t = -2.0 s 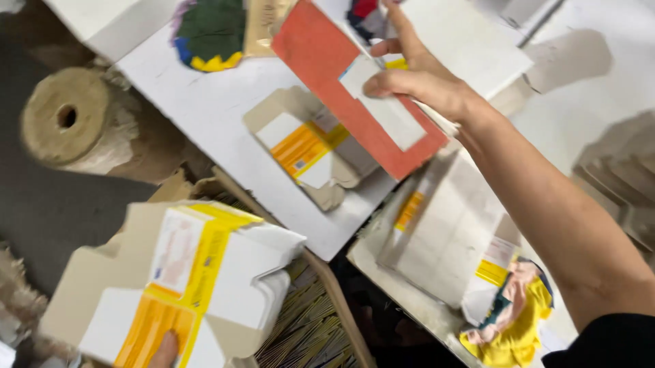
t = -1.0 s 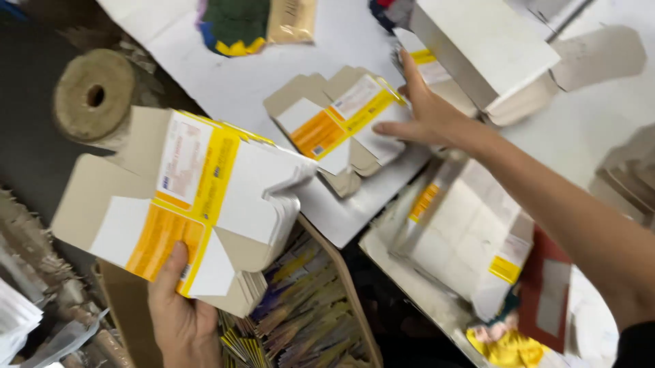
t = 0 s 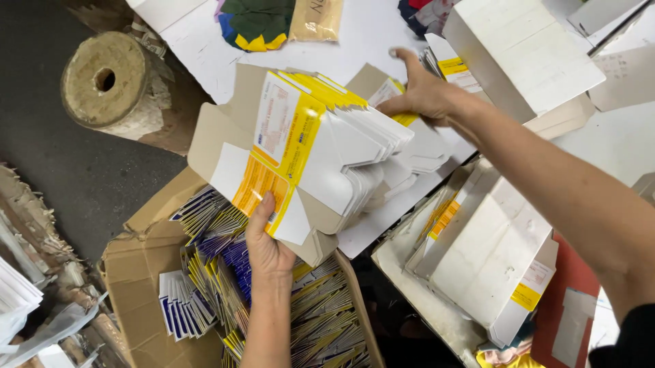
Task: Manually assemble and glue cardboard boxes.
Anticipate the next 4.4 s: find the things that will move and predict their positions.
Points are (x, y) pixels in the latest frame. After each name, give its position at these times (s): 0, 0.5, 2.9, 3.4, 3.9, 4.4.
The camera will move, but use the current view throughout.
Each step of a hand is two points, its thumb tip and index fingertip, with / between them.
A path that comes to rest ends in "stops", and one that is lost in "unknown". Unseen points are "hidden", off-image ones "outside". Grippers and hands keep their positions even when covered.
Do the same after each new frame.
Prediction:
red and white wrapped block: (568, 307) (568, 307) (428, 105) (328, 102) stops
thick stack of flat yellow and white cartons: (292, 158) (214, 176) (328, 128) (295, 133) stops
stack of flat yellow and white cartons: (404, 128) (370, 120) outside stops
left hand: (268, 197)/(271, 175) (200, 225)/(194, 197) (316, 137)/(308, 126) (298, 126)/(294, 113) (298, 137)/(268, 108) (343, 159)/(330, 124)
right hand: (379, 113)/(393, 49) (382, 106)/(358, 19) (453, 113)/(477, 31) (314, 128)/(333, 38) (321, 149)/(355, 55) outside

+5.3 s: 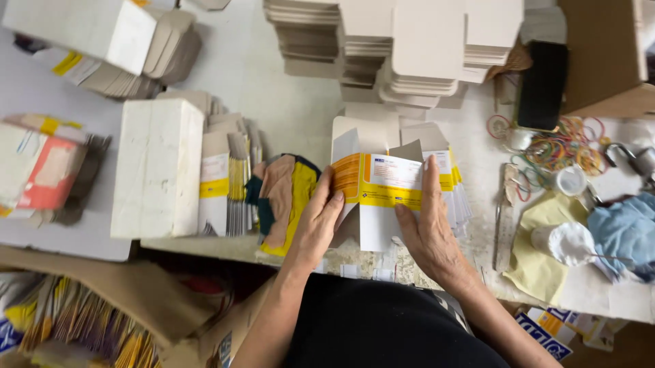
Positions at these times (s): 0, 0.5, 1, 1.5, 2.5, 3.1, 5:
stack of flat yellow and white cartons: (435, 184) (435, 184) (403, 190) (402, 212) (472, 282) (580, 354) (594, 330)
glued yellow and white carton: (381, 182) (359, 191) (398, 178) hidden hidden hidden hidden
left hand: (340, 194)/(331, 170) (323, 195)/(337, 176) (364, 191)/(338, 160) (383, 217)/(374, 200) (472, 288)/(478, 247) (468, 262)/(485, 252) (362, 247)/(355, 221)
right hand: (400, 207)/(439, 160) (365, 216)/(391, 167) (434, 191)/(491, 149) (439, 228)/(482, 179) (532, 354)/(533, 315) outside unknown

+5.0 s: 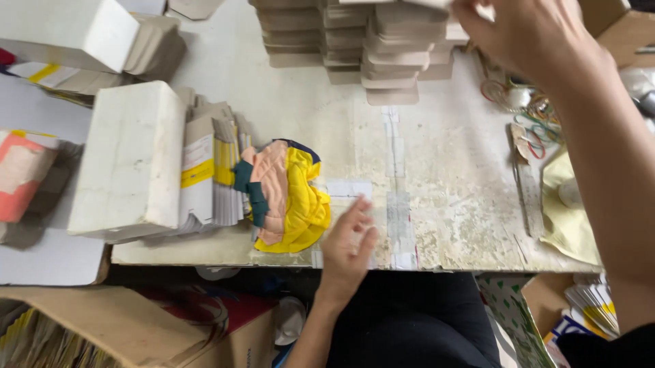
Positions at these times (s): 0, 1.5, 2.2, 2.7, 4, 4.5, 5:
yellow and white carton blank: hidden (430, 233) (455, 247) (447, 243) stops
left hand: (375, 231)/(362, 198) (404, 245)/(387, 201) (425, 261)/(412, 210) (422, 268)/(405, 215) (424, 266)/(400, 215) (423, 267)/(399, 216) (415, 261)/(393, 210)

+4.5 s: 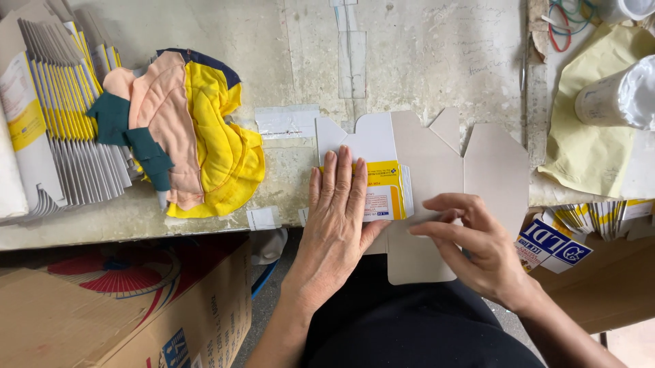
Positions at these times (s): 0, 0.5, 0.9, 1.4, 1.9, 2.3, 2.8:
yellow and white carton blank: (414, 192) (419, 193) (389, 176) (383, 166) (389, 172) (403, 180) (393, 167)
yellow, pink and green cloth pad: (179, 133) (179, 133) (179, 133) (179, 133) (283, 146) (338, 176) (338, 223)
left hand: (389, 225)/(358, 162) (378, 219)/(348, 157) (376, 205)/(345, 143) (376, 203)/(343, 138) (306, 164)/(293, 116) (397, 201)/(387, 149) (387, 226)/(389, 188)
right hand: (444, 234)/(424, 225) (537, 221)/(605, 168) (421, 182)/(467, 123) (411, 184)/(410, 136) (409, 181)/(445, 125) (408, 180)/(436, 125) (408, 181)/(427, 129)

